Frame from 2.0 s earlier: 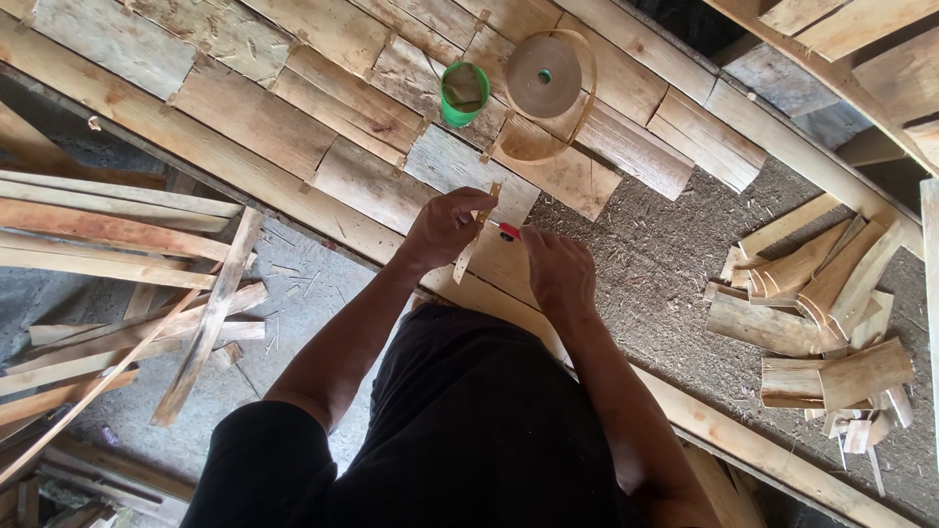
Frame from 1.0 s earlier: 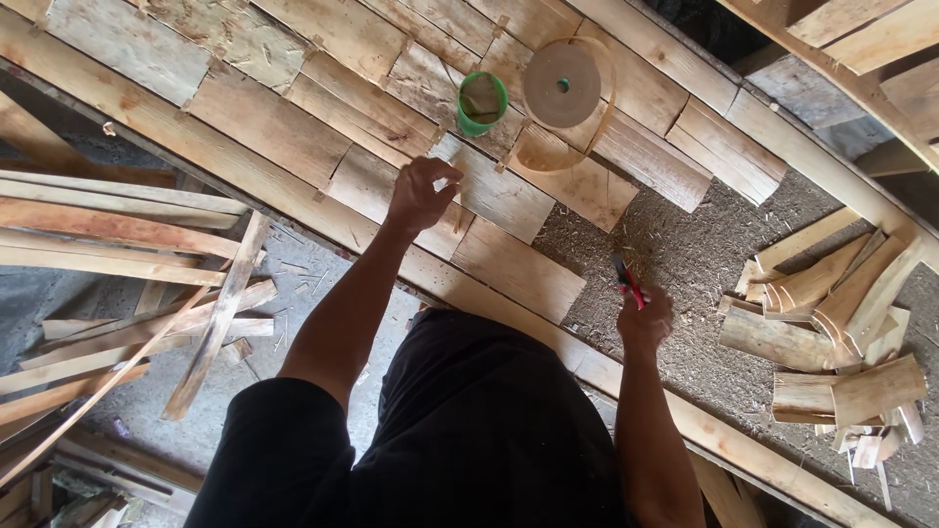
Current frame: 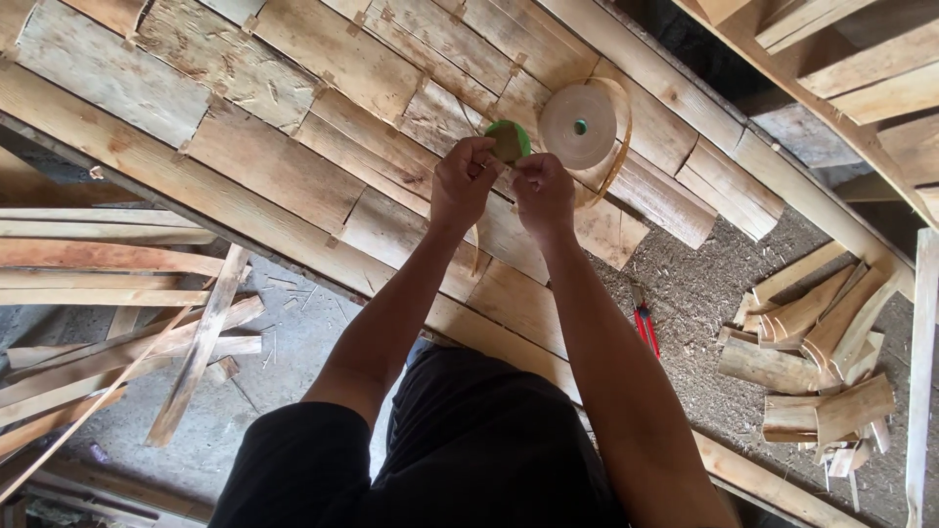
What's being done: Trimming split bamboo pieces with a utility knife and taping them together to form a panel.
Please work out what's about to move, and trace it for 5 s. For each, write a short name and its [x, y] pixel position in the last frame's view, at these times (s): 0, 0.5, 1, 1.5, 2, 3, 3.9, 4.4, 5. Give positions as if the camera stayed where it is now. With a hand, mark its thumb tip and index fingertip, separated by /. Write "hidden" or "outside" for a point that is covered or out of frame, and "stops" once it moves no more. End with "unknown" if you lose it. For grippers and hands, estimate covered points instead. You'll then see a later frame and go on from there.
brown paper tape strip: [505, 167] [509, 149] [517, 154] [513, 148] [528, 158] [516, 154] [502, 148] stops
left hand: [500, 166]/[493, 144] [517, 153]/[464, 119] [514, 148]/[461, 122] [522, 145]/[469, 119] [517, 141]/[466, 124] [506, 150]/[500, 147] [485, 141]/[483, 143] stops
right hand: [513, 177]/[516, 166] [521, 157]/[539, 153] [533, 165]/[548, 156] [521, 155]/[542, 148] [542, 167]/[561, 162] [531, 161]/[547, 144] [522, 199]/[528, 139] [522, 207]/[519, 141] [517, 198]/[522, 143]

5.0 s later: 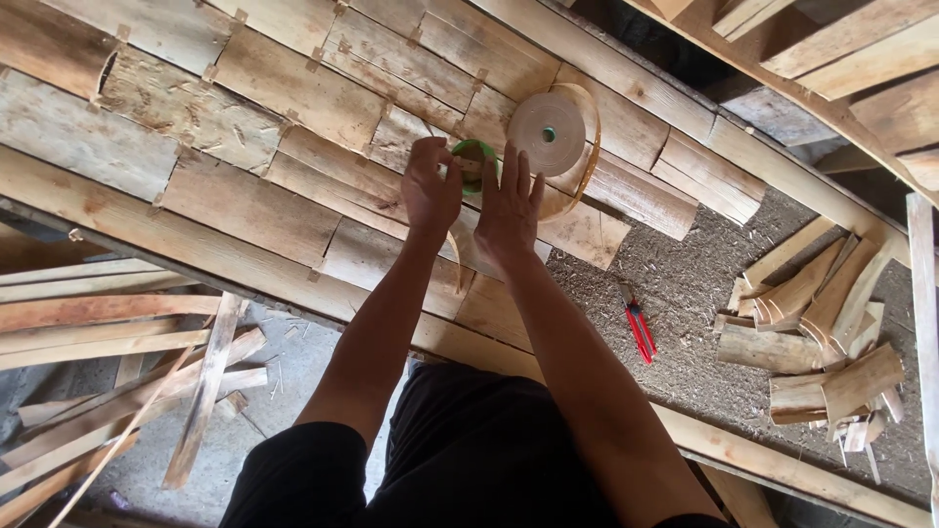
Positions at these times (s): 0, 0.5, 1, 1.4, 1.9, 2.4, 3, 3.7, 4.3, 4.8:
brown paper tape strip: [465, 166] [524, 212] [586, 238] [638, 241] [666, 217] [703, 162] [681, 144] [665, 144] stops
left hand: [451, 163]/[448, 163] [506, 202]/[503, 206] [573, 239]/[570, 241] [624, 242]/[621, 244] [659, 218]/[653, 219] [666, 206]/[659, 184] [691, 234]/[683, 173] [692, 230]/[682, 172] [692, 229]/[680, 173] [689, 234]/[691, 169]
right hand: [491, 211]/[489, 156] [542, 217]/[564, 188] [607, 247]/[627, 223] [660, 246]/[677, 224] [686, 219]/[704, 200] [705, 162]/[722, 142] [692, 143]/[703, 129] [674, 137]/[680, 123] [669, 138]/[675, 122] [663, 138]/[672, 123]

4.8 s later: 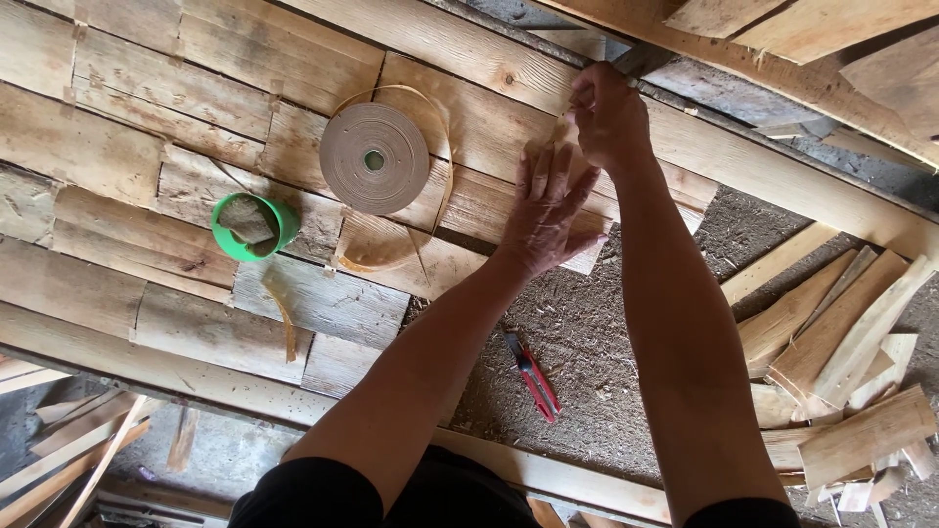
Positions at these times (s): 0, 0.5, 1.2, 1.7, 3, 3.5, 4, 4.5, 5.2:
right hand: [569, 111]/[577, 89] [569, 111]/[579, 88] [563, 105]/[590, 76] [564, 97]/[597, 76] [566, 85]/[593, 83] [568, 92]/[595, 82] [552, 124]/[585, 84] [554, 135]/[583, 85] [574, 92]/[597, 85]

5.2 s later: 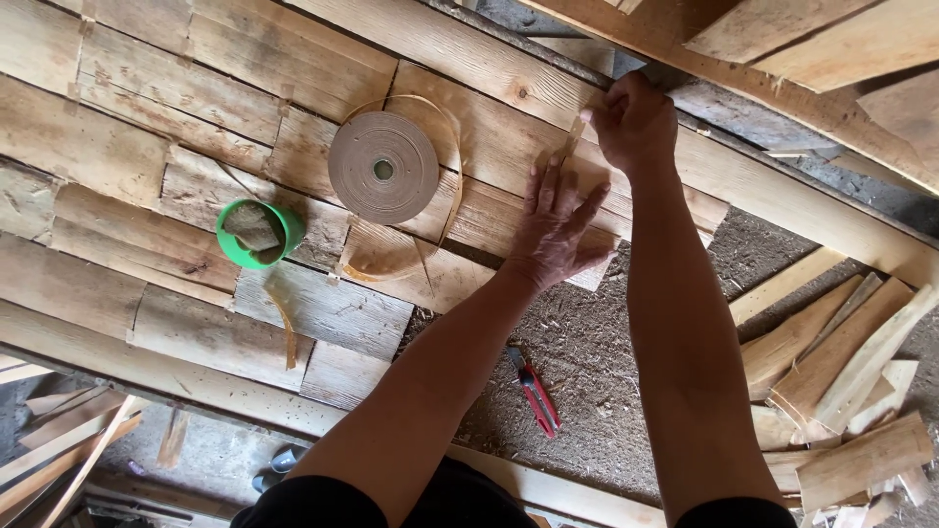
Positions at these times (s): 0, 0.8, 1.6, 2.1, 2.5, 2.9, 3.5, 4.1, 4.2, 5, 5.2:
red utility knife: [534, 393] [534, 393] [534, 393] [534, 393] [534, 393] [534, 393] [534, 393] [534, 393] [537, 382] [538, 368] [497, 380]
brown paper tape strip: [286, 323] [286, 323] [286, 323] [286, 323] [286, 323] [286, 323] [286, 323] [286, 323] [286, 323] [285, 282] [298, 284]
left hand: [614, 255]/[609, 176] [613, 256]/[602, 177] [612, 257]/[607, 179] [607, 259]/[606, 180] [592, 221]/[602, 180] [599, 209]/[605, 167] [610, 176]/[599, 147] [447, 360]/[446, 343] [392, 363]/[382, 346] [320, 273]/[318, 267] [329, 267]/[326, 252]
right hand: [589, 111]/[612, 105] [560, 132]/[604, 99] [577, 115]/[609, 101] [622, 157]/[623, 130] [645, 274]/[658, 261] [604, 363]/[616, 353] [600, 396]/[608, 386] [551, 379]/[573, 364] [543, 369]/[563, 352] [549, 349]/[569, 337] [524, 356]/[534, 340]

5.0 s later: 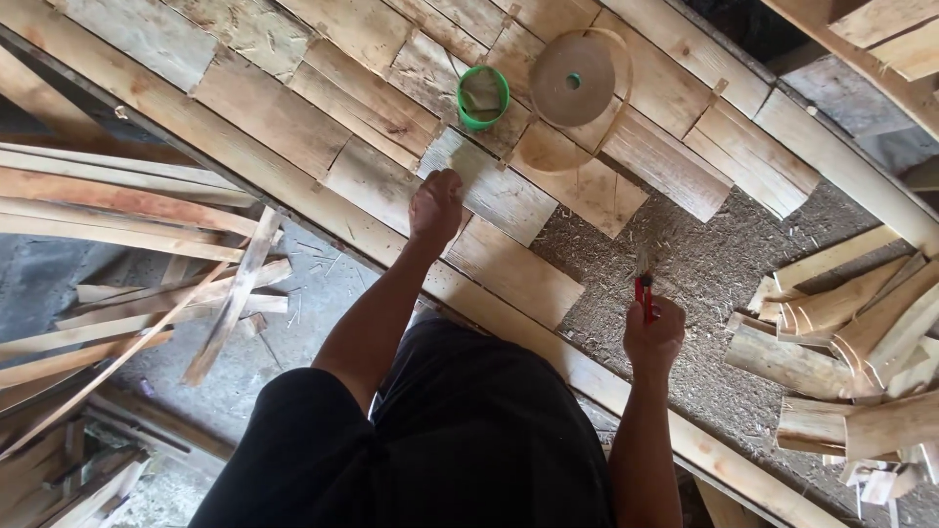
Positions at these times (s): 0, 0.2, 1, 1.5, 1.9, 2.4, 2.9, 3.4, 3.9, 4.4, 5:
red utility knife: [646, 298] [626, 284] [491, 227] [471, 225] [464, 229] [520, 202] [496, 216] [479, 218] [474, 216] [477, 221] [649, 275]
brown paper tape strip: [452, 173] [456, 183] [454, 200] [454, 198] [454, 198] [458, 201] [448, 189] [455, 199] [455, 205] [456, 202] [459, 248]
left hand: [456, 192]/[458, 186] [463, 190]/[464, 177] [460, 220]/[464, 196] [457, 224]/[465, 201] [456, 228]/[464, 199] [459, 228]/[465, 215] [453, 200]/[453, 191] [454, 213]/[464, 185] [456, 219]/[465, 189] [460, 215]/[464, 179] [461, 174]/[458, 169]
right hand: [635, 306]/[653, 299] [626, 294]/[635, 284] [518, 244]/[512, 225] [509, 237]/[496, 221] [498, 244]/[488, 228] [520, 223]/[524, 207] [498, 236]/[515, 212] [509, 234]/[501, 213] [514, 231]/[499, 212] [507, 239]/[498, 217] [650, 290]/[660, 276]

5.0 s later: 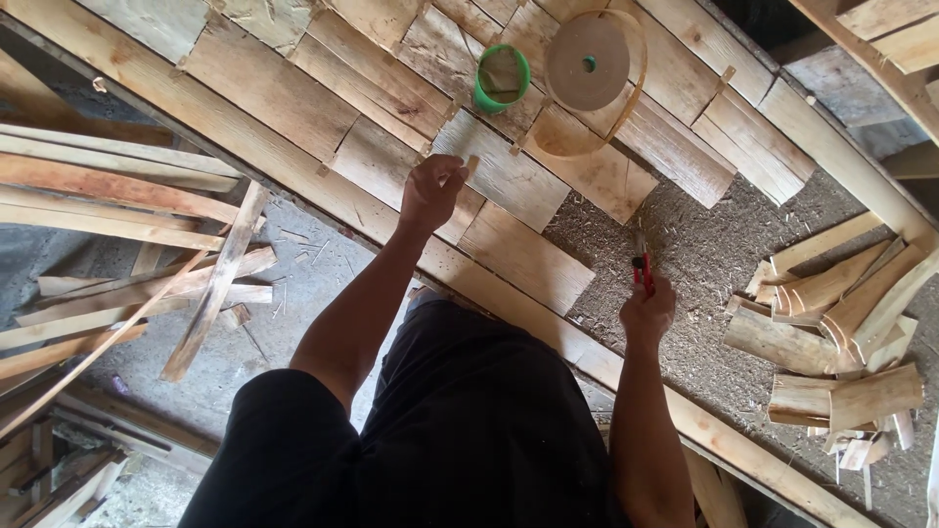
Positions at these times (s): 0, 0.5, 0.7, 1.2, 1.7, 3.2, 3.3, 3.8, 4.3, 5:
brown paper tape strip: [464, 246] [465, 284] [465, 284] [468, 281] [476, 238] [493, 76] [495, 71] [498, 73] [508, 85] [523, 86]
left hand: [463, 169]/[460, 164] [440, 177]/[443, 177] [440, 207]/[438, 207] [425, 239]/[420, 236] [460, 220]/[463, 225] [487, 76]/[483, 65] [488, 66]/[484, 58] [508, 78]/[452, 69] [500, 79]/[452, 72] [509, 76]/[454, 67]
right hand: [643, 285]/[653, 272] [641, 283]/[663, 268] [576, 266]/[582, 253] [468, 277]/[471, 264] [484, 239]/[492, 234] [511, 83]/[512, 83] [512, 77]/[513, 73] [514, 78]/[537, 58] [525, 90]/[546, 70] [537, 91]/[559, 75]

